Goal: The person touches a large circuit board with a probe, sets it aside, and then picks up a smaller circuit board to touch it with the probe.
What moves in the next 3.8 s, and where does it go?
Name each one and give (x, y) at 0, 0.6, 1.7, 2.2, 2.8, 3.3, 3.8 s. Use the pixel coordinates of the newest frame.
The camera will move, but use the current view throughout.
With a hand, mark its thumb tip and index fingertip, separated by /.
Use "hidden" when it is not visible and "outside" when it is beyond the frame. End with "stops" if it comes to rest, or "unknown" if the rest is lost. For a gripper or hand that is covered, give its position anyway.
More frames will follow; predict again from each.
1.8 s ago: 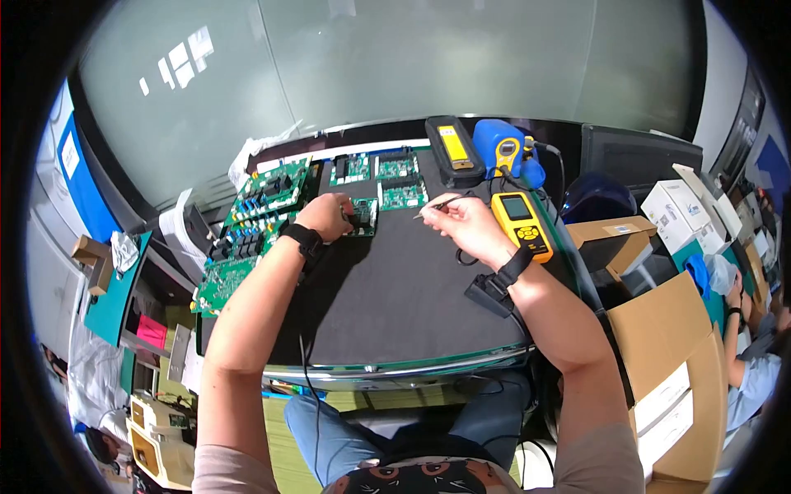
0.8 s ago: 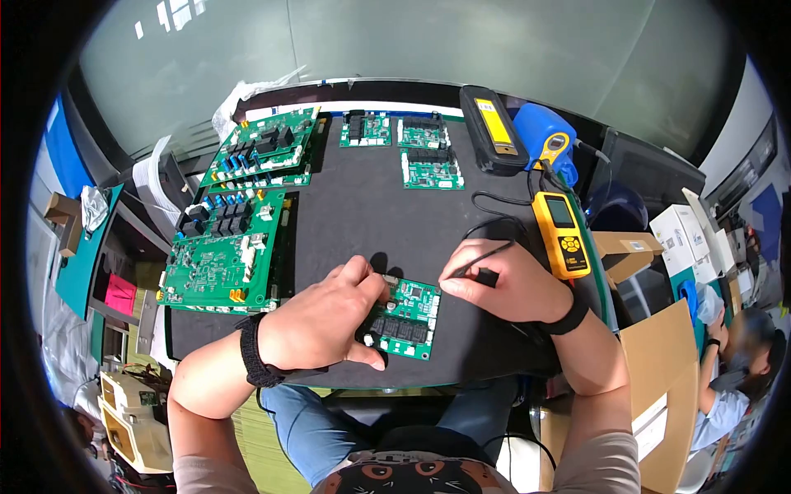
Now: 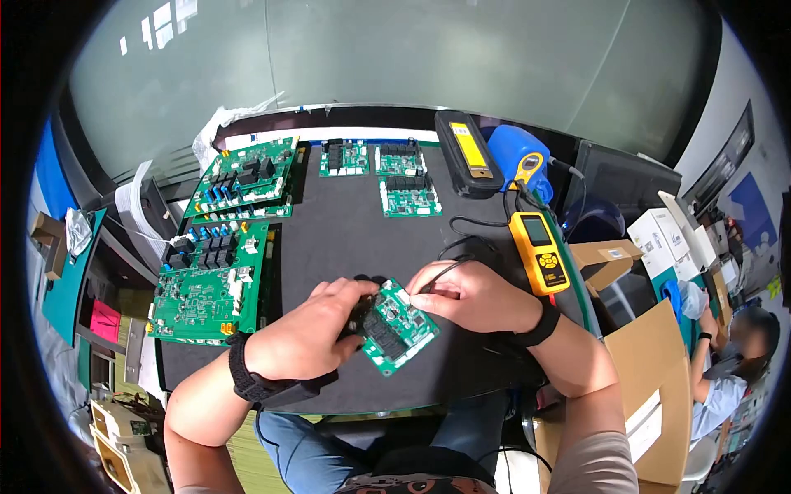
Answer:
black probe with cable: (424, 288) (427, 295) (423, 330) (423, 334) stops
left hand: (353, 343)/(376, 289) (348, 340)/(382, 287) (372, 375)/(386, 275) (370, 377)/(389, 284) (366, 381)/(391, 289) (369, 381)/(395, 292) (366, 377)/(400, 289)
right hand: (414, 300)/(414, 296) (417, 309)/(420, 305) (420, 345)/(427, 337) (421, 348)/(425, 339) stops

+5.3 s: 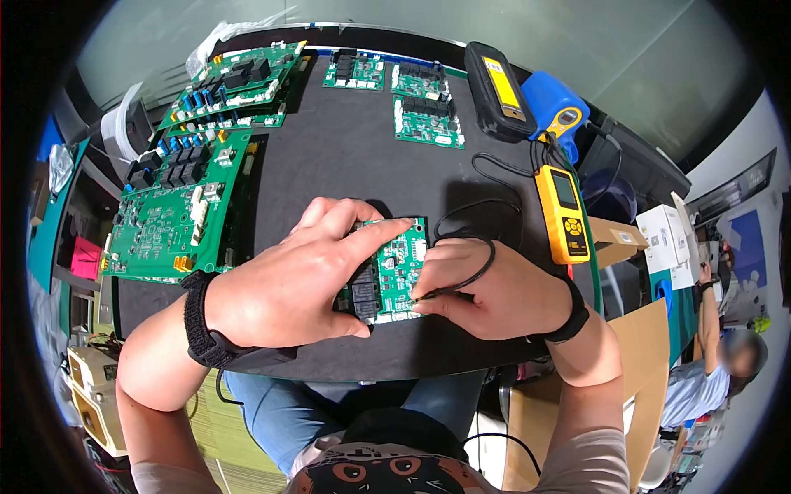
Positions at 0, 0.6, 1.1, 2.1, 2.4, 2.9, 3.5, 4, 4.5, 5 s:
black probe with cable: (430, 294) (427, 298) (422, 304) (431, 277) (421, 292) (431, 287) stops
right hand: (425, 311)/(430, 297) (421, 313)/(425, 300) (423, 323)/(413, 306) (424, 295)/(426, 284) (416, 311)/(417, 295) (423, 302)/(423, 288) (424, 295)/(422, 284) (424, 298)/(420, 290) stops

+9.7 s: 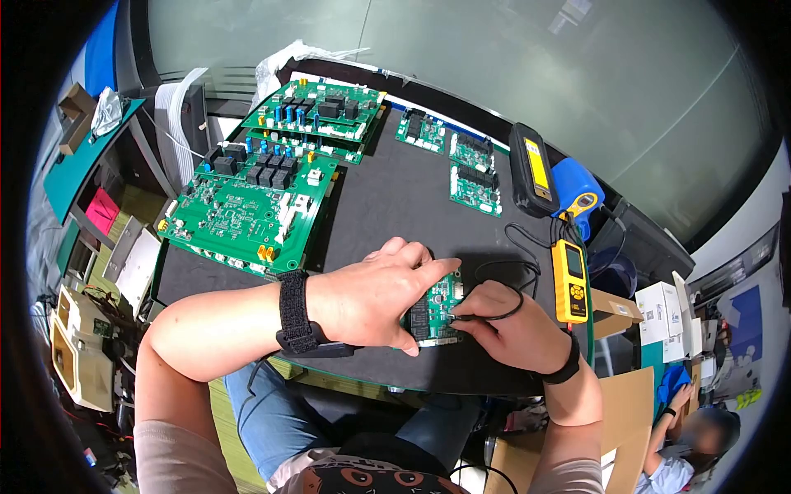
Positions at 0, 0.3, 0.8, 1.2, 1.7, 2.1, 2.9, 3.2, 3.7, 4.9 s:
black probe with cable: (466, 317) (466, 318) (466, 317) (469, 312) (473, 307) (473, 306) (470, 306) (469, 306) (468, 303) (479, 298)

